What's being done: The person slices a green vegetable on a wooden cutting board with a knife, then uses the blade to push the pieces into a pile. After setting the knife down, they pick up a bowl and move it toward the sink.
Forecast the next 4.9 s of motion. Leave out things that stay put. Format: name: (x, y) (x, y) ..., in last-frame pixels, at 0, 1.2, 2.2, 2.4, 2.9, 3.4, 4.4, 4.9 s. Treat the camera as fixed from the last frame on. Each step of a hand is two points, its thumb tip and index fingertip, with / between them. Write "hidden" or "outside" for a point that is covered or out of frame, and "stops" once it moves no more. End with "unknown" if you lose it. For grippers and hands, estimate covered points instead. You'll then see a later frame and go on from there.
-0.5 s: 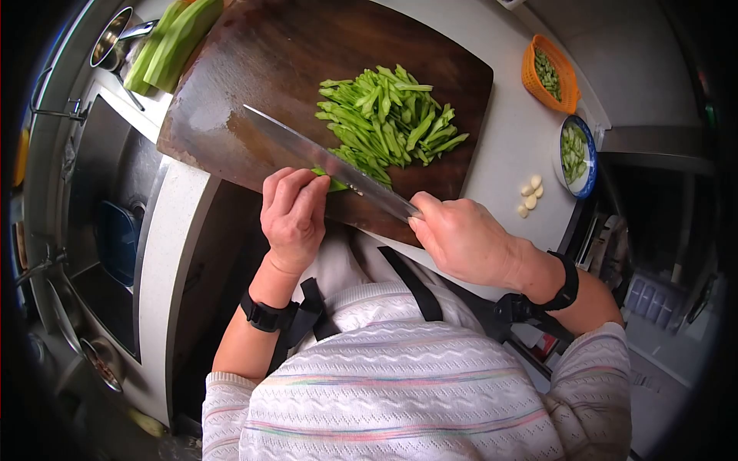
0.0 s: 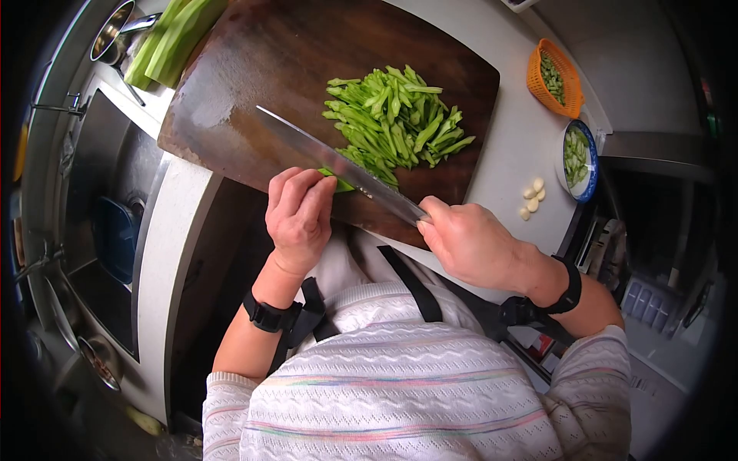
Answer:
steel cleaver knife: (348, 171) (337, 168) (338, 164) (339, 164) (323, 161) (336, 157) (329, 161) (327, 163)
right hand: (421, 227)/(435, 223) (410, 223)/(423, 221) (410, 215)/(424, 212) (415, 222)/(429, 219) (394, 210)/(406, 206) (407, 213)/(415, 202) (408, 217)/(420, 209) (409, 218)/(420, 211)

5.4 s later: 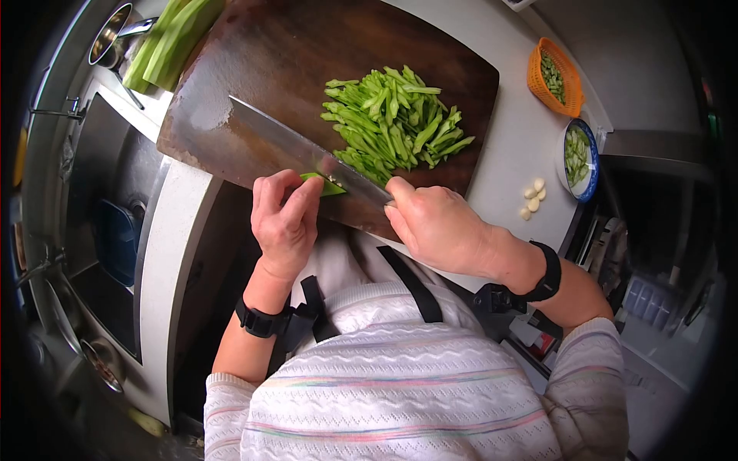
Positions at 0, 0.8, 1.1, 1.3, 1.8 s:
right hand: (387, 211)/(402, 204) (386, 210)/(401, 202) (407, 222)/(418, 218) (389, 215)/(399, 210) (397, 218)/(411, 213)

